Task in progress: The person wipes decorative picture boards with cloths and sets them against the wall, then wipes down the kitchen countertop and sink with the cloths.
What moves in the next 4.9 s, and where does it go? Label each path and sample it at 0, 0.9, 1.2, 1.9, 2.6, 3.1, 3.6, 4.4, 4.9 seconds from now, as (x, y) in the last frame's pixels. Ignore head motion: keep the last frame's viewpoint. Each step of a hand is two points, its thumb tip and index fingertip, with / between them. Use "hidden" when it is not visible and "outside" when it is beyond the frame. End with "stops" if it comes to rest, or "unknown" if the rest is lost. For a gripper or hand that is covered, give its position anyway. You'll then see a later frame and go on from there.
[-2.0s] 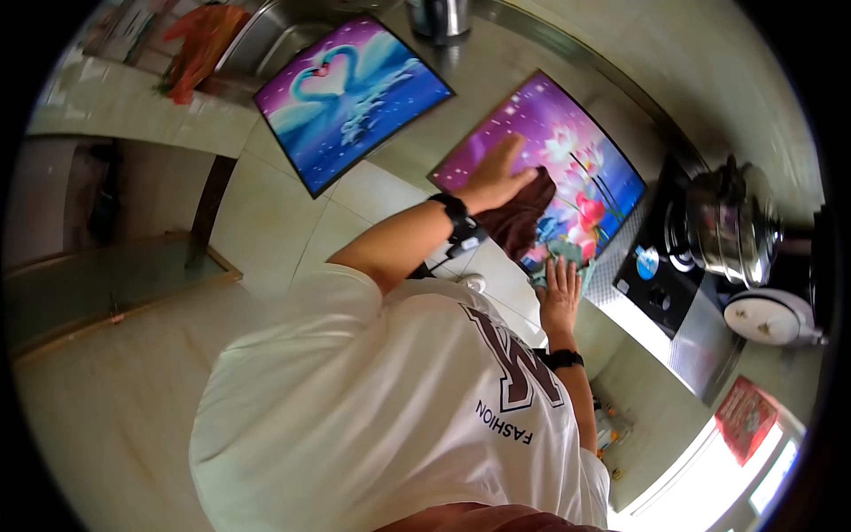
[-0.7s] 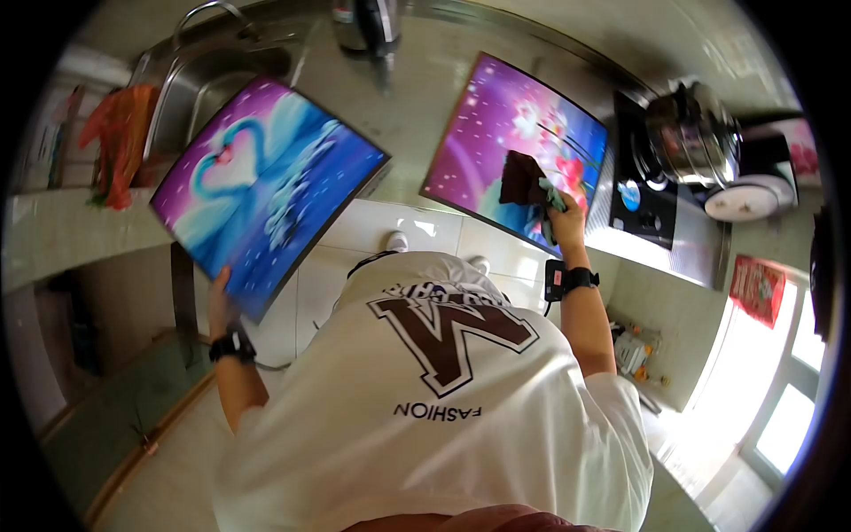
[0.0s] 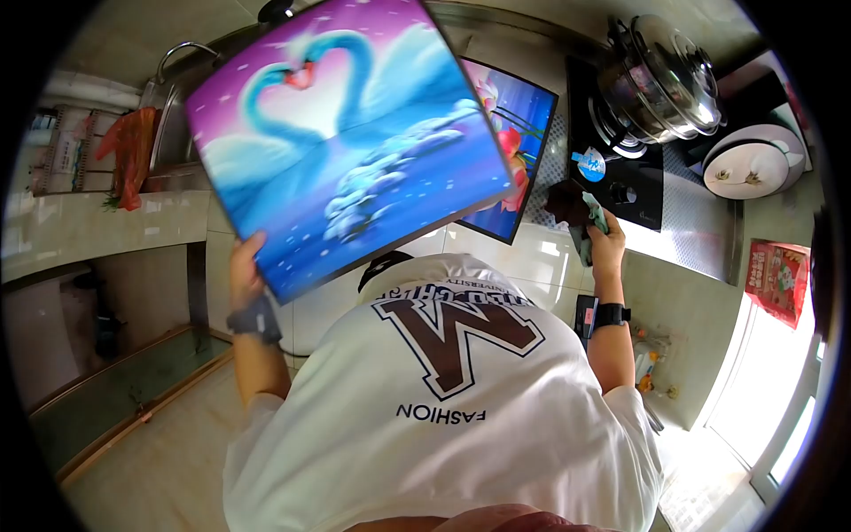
swan picture board: (346, 144) (429, 133) stops
brown cloth: (565, 203) (570, 240) (491, 161) (401, 141) (401, 78) (482, 67) (366, 78) (390, 140) (401, 150)
light green cloth: (592, 223) (592, 258) (515, 154) (455, 150) (460, 173) (461, 171) (467, 172) (476, 178) (475, 174)
left hand: (260, 233)/(265, 218) (331, 172)/(311, 182) (353, 164)/(353, 156) (390, 151)/(402, 137) (437, 113)/(428, 85) (496, 93)/(504, 77) (394, 104)/(389, 81) (348, 83)/(353, 80) (385, 152)/(366, 148)
right hand: (589, 226)/(593, 207) (586, 259)/(594, 242) (514, 161)/(508, 145) (449, 173)/(457, 132) (475, 178)/(482, 151) (477, 177)/(483, 150) (479, 175)/(487, 149) stops

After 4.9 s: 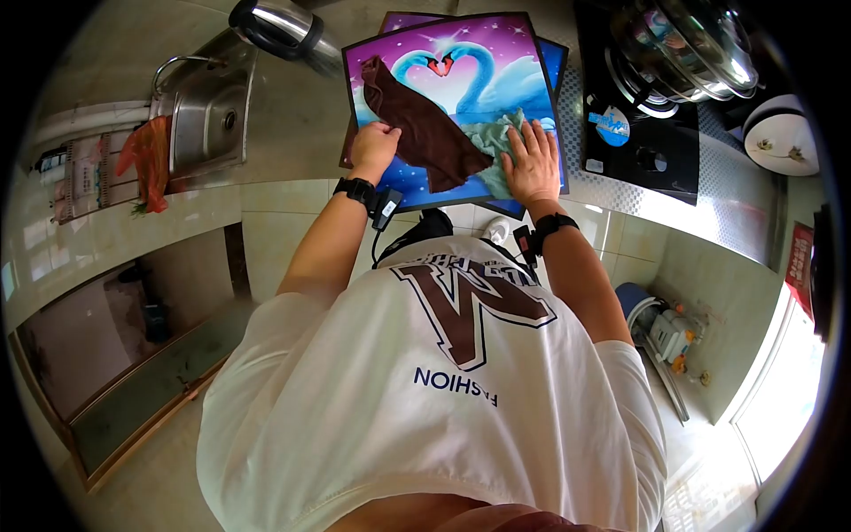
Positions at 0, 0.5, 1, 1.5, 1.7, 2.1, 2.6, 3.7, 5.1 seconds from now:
brown cloth: (420, 128) (427, 127) (409, 103) (393, 129) (378, 75) (384, 126) (389, 124) stops
light green cloth: (495, 149) (491, 162) (491, 162) (491, 162) (491, 162) (490, 150) (522, 149) (491, 156) (510, 134)
left hand: (403, 132)/(384, 128) (369, 118)/(411, 96) (354, 94)/(362, 96) (328, 101)/(338, 97) (309, 81)/(316, 78) (322, 148)/(318, 142) (423, 151)/(425, 118) (468, 141)/(480, 107) (486, 189)/(532, 138)
right hand: (506, 153)/(511, 126) (476, 123)/(464, 125) (451, 98)/(446, 93) (460, 104)/(461, 100) (444, 69)/(449, 60) (445, 155)/(441, 138) (515, 157)/(515, 149) (509, 151)/(502, 137) (488, 182)/(510, 153)

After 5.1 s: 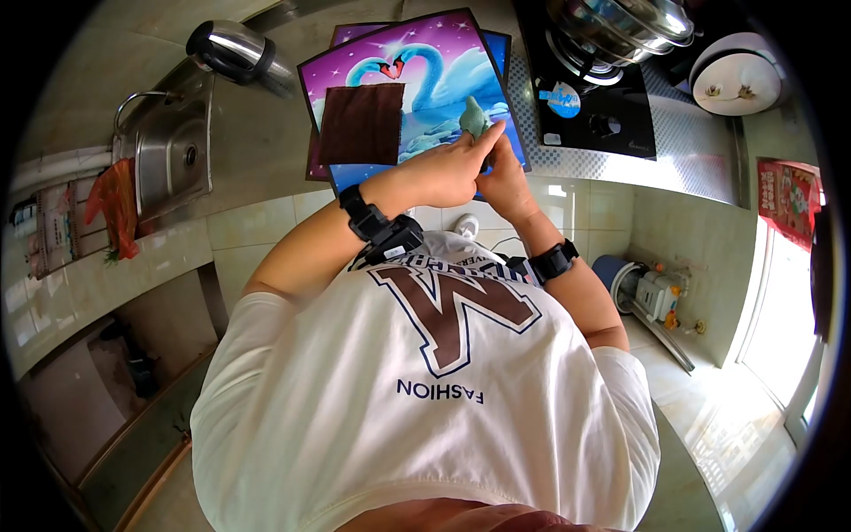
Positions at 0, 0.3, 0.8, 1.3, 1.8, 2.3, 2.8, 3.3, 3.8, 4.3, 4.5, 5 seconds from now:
brown cloth: (362, 124) (362, 124) (362, 124) (362, 124) (362, 124) (365, 119) (357, 116) (367, 109) (374, 43) (467, 48) (448, 22) (333, 79)
light green cloth: (473, 122) (469, 119) (474, 157) (472, 154) (476, 173) (455, 114) (478, 139) (467, 121) (471, 117) stops
left hand: (462, 175)/(499, 120) (463, 184)/(500, 124) (459, 142)/(452, 147) (448, 138)/(437, 130) (445, 123)/(444, 126) (385, 128)/(372, 101) (391, 128)/(374, 101) (403, 140)/(394, 107) (403, 61)/(391, 35) (489, 83)/(502, 60) (479, 45)/(474, 19) (352, 94)/(339, 66)
right hand: (462, 169)/(478, 138) (461, 161)/(472, 139) (509, 140)/(486, 120) (489, 159)/(493, 139) (505, 148)/(504, 142) (468, 120)/(470, 98) (470, 157)/(468, 124) (467, 137)/(463, 105) (470, 134)/(465, 103) (475, 137)/(470, 111) (473, 133)/(466, 105) (478, 130)/(475, 102)

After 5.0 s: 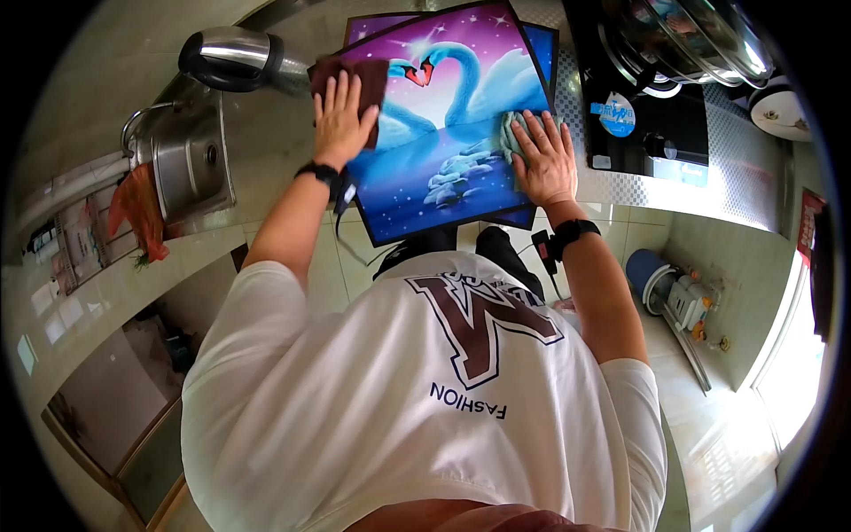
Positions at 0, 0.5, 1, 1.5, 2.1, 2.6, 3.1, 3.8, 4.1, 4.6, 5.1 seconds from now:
swan picture board: (439, 124) (439, 124) (439, 124) (439, 124) (439, 124) (439, 124) (441, 125) (474, 115) (646, 175) (767, 242) (804, 213)
brown cloth: (350, 98) (463, 197) (413, 204) (372, 116) (494, 45) (370, 134) (361, 164) (341, 197) (476, 222) (727, 259) hidden
light green cloth: (516, 136) (515, 139) (524, 139) (519, 134) (516, 133) (524, 132) (532, 128) (610, 173) (709, 246) (778, 294) (809, 269)
left hand: (375, 108)/(357, 76) (492, 234)/(499, 198) (436, 232)/(429, 196) (403, 115)/(387, 82) (536, 69)/(530, 33) (400, 128)/(372, 99) (349, 139)/(337, 145) (324, 178)/(309, 161) (462, 204)/(441, 177) (713, 239)/(707, 232) (787, 181)/(784, 174)
right hand: (517, 155)/(513, 122) (515, 156)/(512, 126) (523, 156)/(520, 126) (520, 152)/(517, 122) (516, 151)/(511, 121) (523, 150)/(522, 119) (530, 147)/(536, 116) (615, 164)/(615, 150) (713, 241)/(720, 227) (780, 292)/(786, 285) (809, 265)/(814, 260)

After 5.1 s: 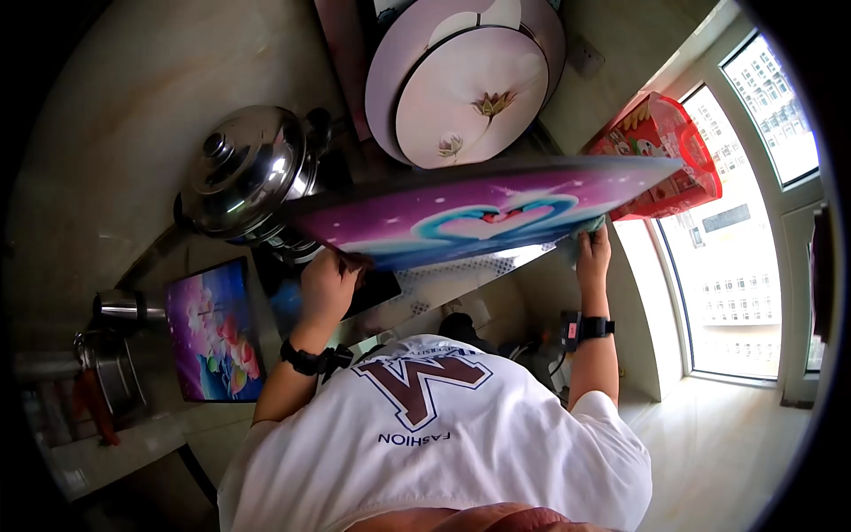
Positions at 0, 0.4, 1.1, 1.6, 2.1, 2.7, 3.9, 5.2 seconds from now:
swan picture board: (479, 219) (500, 125) (482, 105) (484, 108) (482, 104) (478, 110) stops
lotus picture board: (215, 332) (215, 332) (215, 332) (215, 332) (215, 332) (215, 332) (215, 332) (206, 353)
brown cloth: (351, 261) (404, 162) (409, 135) (411, 157) (421, 136) (415, 192) (272, 428) (259, 421)
light green cloth: (585, 234) (569, 156) (548, 117) (555, 135) (545, 149) (517, 186) (448, 333) (435, 374)
left hand: (361, 258)/(358, 254) (418, 164)/(400, 159) (418, 137)/(399, 140) (417, 161)/(401, 163) (427, 107)/(395, 109) (423, 189)/(406, 180) (250, 429)/(258, 424) (228, 414)/(234, 404)
right hand: (581, 231)/(586, 216) (570, 143)/(572, 134) (547, 110)/(551, 103) (556, 126)/(559, 117) (544, 141)/(553, 119) (529, 193)/(524, 175) (452, 335)/(445, 320) (441, 384)/(438, 366)

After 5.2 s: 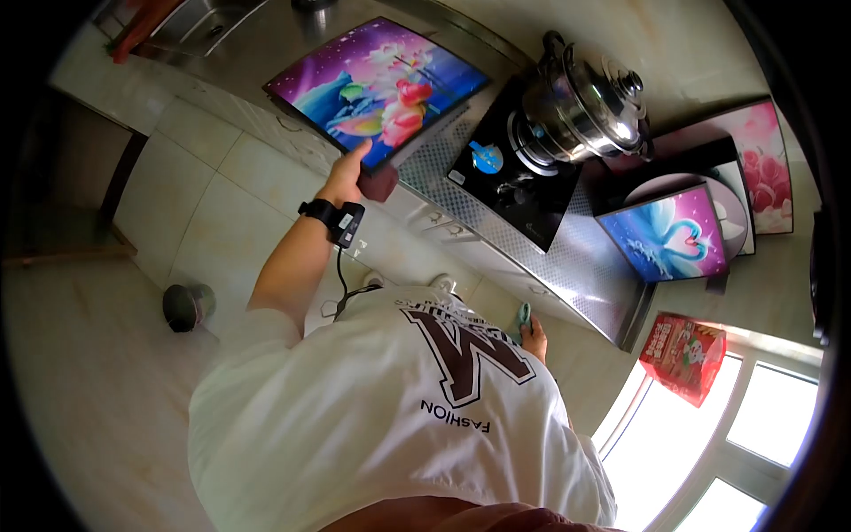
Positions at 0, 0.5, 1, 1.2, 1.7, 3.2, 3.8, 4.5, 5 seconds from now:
lotus picture board: (375, 90) (371, 117) (388, 162) (442, 164) (487, 144) (540, 59) (537, 70) (564, 54) (541, 78)
brown cloth: (378, 182) (320, 208) (294, 308) hidden hidden hidden outside outside (578, 58)
light green cloth: (525, 317) (525, 320) (520, 238) (545, 271) (590, 248) (620, 138) (611, 159) (621, 160) (600, 240)
left hand: (368, 141)/(376, 143) (306, 160)/(331, 170) (289, 260)/(297, 227) (341, 300)/(341, 268) (444, 263)/(399, 232) (562, 39)/(533, 16) (574, 25)/(534, 3) outside (557, 40)/(508, 22)
right hand: (523, 327)/(530, 314) (530, 314)/(533, 306) (515, 214)/(505, 205) (533, 246)/(524, 231) (584, 222)/(576, 204) (612, 121)/(614, 126) (600, 131)/(597, 136) (609, 129)/(603, 137) (609, 267)/(596, 233)

